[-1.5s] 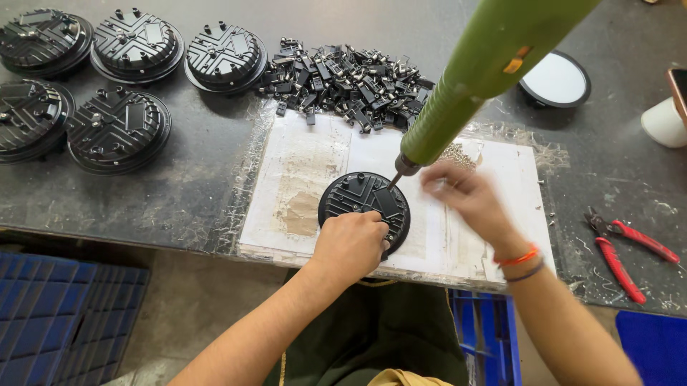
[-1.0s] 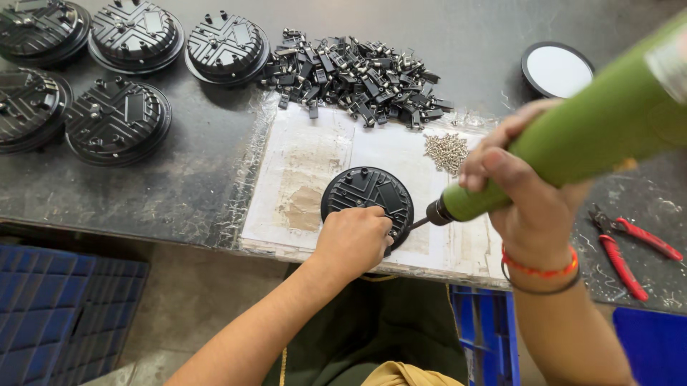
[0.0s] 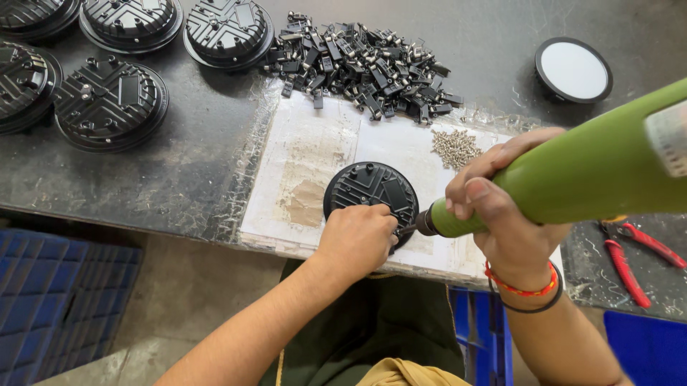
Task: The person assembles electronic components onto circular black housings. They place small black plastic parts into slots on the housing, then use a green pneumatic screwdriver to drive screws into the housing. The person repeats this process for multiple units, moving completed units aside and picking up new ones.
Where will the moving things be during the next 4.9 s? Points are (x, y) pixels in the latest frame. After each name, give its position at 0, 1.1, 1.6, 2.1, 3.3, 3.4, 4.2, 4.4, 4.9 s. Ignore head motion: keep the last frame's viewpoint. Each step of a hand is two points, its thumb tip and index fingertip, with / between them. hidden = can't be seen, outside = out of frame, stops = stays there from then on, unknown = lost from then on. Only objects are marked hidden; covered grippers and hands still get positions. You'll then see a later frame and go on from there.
green electric screwdriver: (585, 172) (594, 86) (520, 24) (520, 24) (520, 24) (520, 24) (585, 145) (582, 145) (556, 144)
black spring clip: hidden (392, 243) (404, 232) stops
left hand: (393, 241)/(383, 239) (381, 244)/(377, 234) (362, 197)/(357, 192) (346, 185)/(343, 182) (349, 179)/(347, 178) stops
right hand: (478, 181)/(505, 167) (541, 202)/(483, 154) (492, 209)/(487, 199) (455, 212)/(451, 205) (417, 211)/(412, 194) (477, 118)/(479, 107) (476, 156)/(496, 147) (469, 157)/(491, 149) (447, 164)/(472, 151)

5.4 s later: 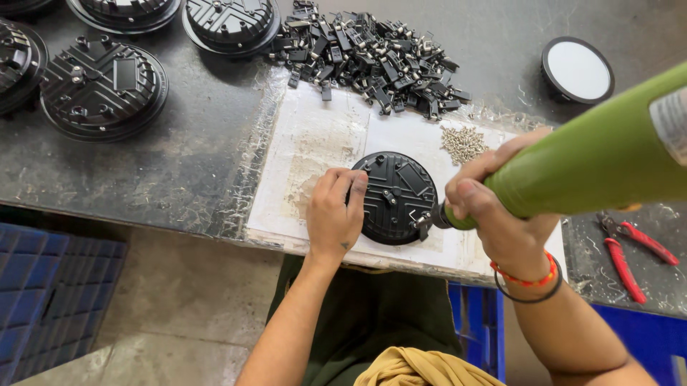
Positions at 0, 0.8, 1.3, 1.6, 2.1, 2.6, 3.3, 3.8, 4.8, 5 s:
green electric screwdriver: (590, 166) outside outside outside (635, 136) (643, 138) (606, 118) (654, 135) (569, 125) (554, 122)
round black light housing: (392, 197) (404, 225) (360, 198) (369, 197) stops
black spring clip: hidden hidden hidden hidden hidden (321, 99) (316, 113) (312, 124) (307, 119) (308, 117)
black spring clip: (326, 91) (326, 91) (326, 91) (326, 91) (328, 95) (337, 103) (346, 110) stops
left hand: (364, 176)/(362, 176) (446, 265)/(431, 250) (356, 161)/(328, 155) (371, 155)/(358, 148) (343, 93)/(332, 80) (329, 99)/(320, 70) (329, 98)/(330, 74) (323, 112)/(314, 100) (316, 110)/(310, 97) (319, 102)/(314, 100)
right hand: (466, 182)/(503, 162) (640, 153)/(554, 133) (409, 238)/(404, 217) (531, 96)/(556, 18) (466, 174)/(488, 141) (474, 180)/(499, 153) (454, 167)/(483, 147) (440, 168)/(458, 154) (422, 178)/(446, 153) (412, 179)/(435, 155)

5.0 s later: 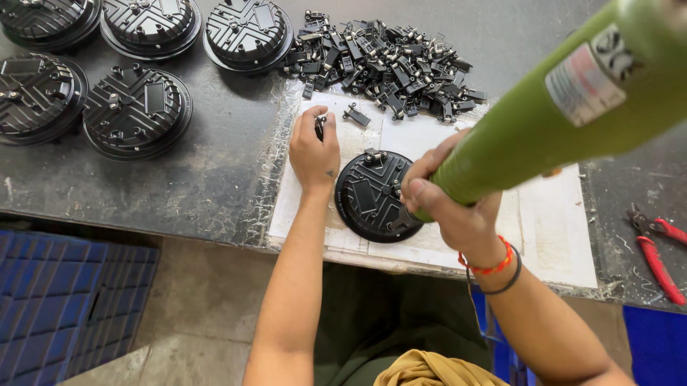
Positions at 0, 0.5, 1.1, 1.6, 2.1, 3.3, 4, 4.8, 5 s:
green electric screwdriver: (531, 134) (595, 122) (598, 98) stops
black spring clip: (320, 127) (313, 148) (419, 256) (414, 246) (415, 263) (414, 265) (399, 235) hidden hidden
left hand: (329, 112)/(325, 109) (321, 132)/(316, 127) (435, 270)/(412, 255) (408, 250)/(406, 237) (407, 259)/(407, 254) (406, 259)/(408, 260) (397, 224)/(384, 216) (393, 217)/(388, 215) (402, 226)/(392, 226)
right hand: (418, 183)/(439, 159) (445, 184)/(454, 153) (435, 260)/(427, 245) (427, 247)/(425, 237) (428, 256)/(427, 250) (424, 265)/(418, 272) (393, 246)/(412, 249) (405, 215)/(404, 209) (433, 197)/(431, 194)

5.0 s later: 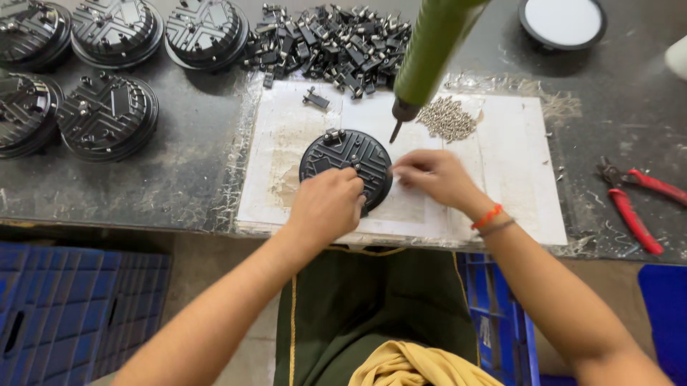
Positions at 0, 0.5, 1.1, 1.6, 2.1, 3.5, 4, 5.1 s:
green electric screwdriver: (442, 21) (442, 21) (442, 21) (442, 21) (442, 21) (500, 62) (482, 85) (476, 79)
round black light housing: (346, 172) (361, 169) (361, 167) stops
left hand: (364, 199)/(355, 199) (376, 192)/(373, 194) (383, 192)/(377, 195) (380, 190)/(380, 191) (384, 188)/(381, 191) (390, 192)/(383, 190) stops
right hand: (397, 169)/(395, 167) (429, 133)/(437, 130) (440, 144)/(440, 141) (398, 185)/(402, 177) (400, 180)/(419, 172) (430, 104)/(465, 90) (438, 113)/(476, 97) (442, 105)/(476, 91)

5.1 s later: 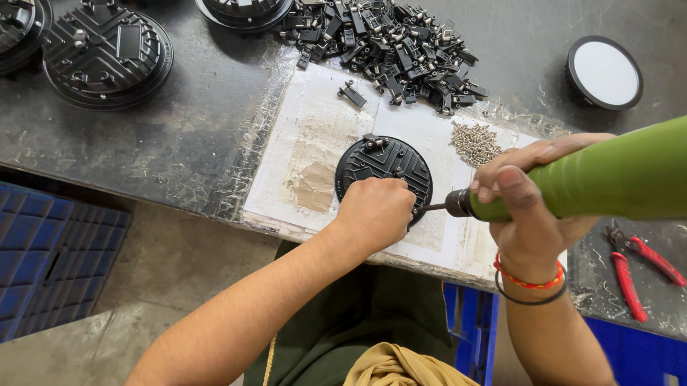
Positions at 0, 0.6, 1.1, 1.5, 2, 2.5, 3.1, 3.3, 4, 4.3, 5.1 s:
green electric screwdriver: (612, 175) (607, 182) (583, 168) (616, 117) (626, 60) (626, 60) (626, 60) (626, 60) (603, 54) (650, 131) (610, 146)
left hand: (402, 214)/(394, 212) (401, 214)/(395, 214) (397, 214)/(397, 217) (400, 221)/(393, 209) (406, 221)/(394, 199) (384, 198)/(375, 191) stops
right hand: (513, 162)/(551, 156) (503, 168)/(544, 161) (479, 171)/(527, 155) (482, 151)/(514, 129) (504, 165)/(488, 152) (450, 186)/(451, 182) (412, 218)/(406, 211) (413, 217)/(406, 210) (507, 80)/(529, 68) (498, 144)/(516, 146) (473, 159)/(494, 158)

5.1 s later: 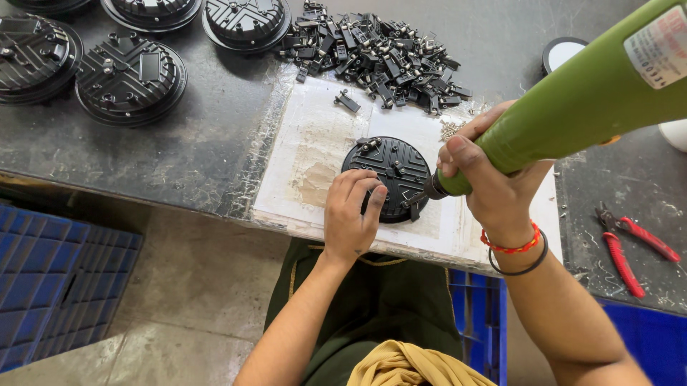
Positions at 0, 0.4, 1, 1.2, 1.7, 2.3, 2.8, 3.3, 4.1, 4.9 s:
green electric screwdriver: (574, 109) (569, 120) (556, 79) (595, 81) (584, 89) (532, 18) stops
round black light housing: (386, 179) (386, 178) (385, 180) (386, 184) (391, 215) (405, 247) (411, 283) (423, 271) (593, 65) (547, 15)
black spring clip: (369, 146) (369, 146) (369, 146) (368, 149) (385, 177) hidden hidden hidden hidden hidden
black spring clip: (413, 206) (413, 206) (413, 206) (411, 221) (405, 259) hidden hidden hidden hidden hidden
left hand: (386, 189)/(378, 184) (381, 186)/(378, 182) (394, 195)/(391, 184) (424, 232)/(420, 194) (417, 274)/(413, 232) (365, 237)/(362, 214) (324, 230)/(360, 253) (352, 224)/(394, 229) (350, 195)/(341, 192) (355, 202)/(347, 202)
right hand: (458, 138)/(477, 135) (449, 150)/(478, 133) (454, 128)/(469, 126) (503, 132)/(510, 111) (514, 153)/(521, 124) (483, 209)/(436, 203) (489, 223)/(455, 257) (452, 271)/(442, 251) (578, 73)/(593, 37) (574, 2)/outside

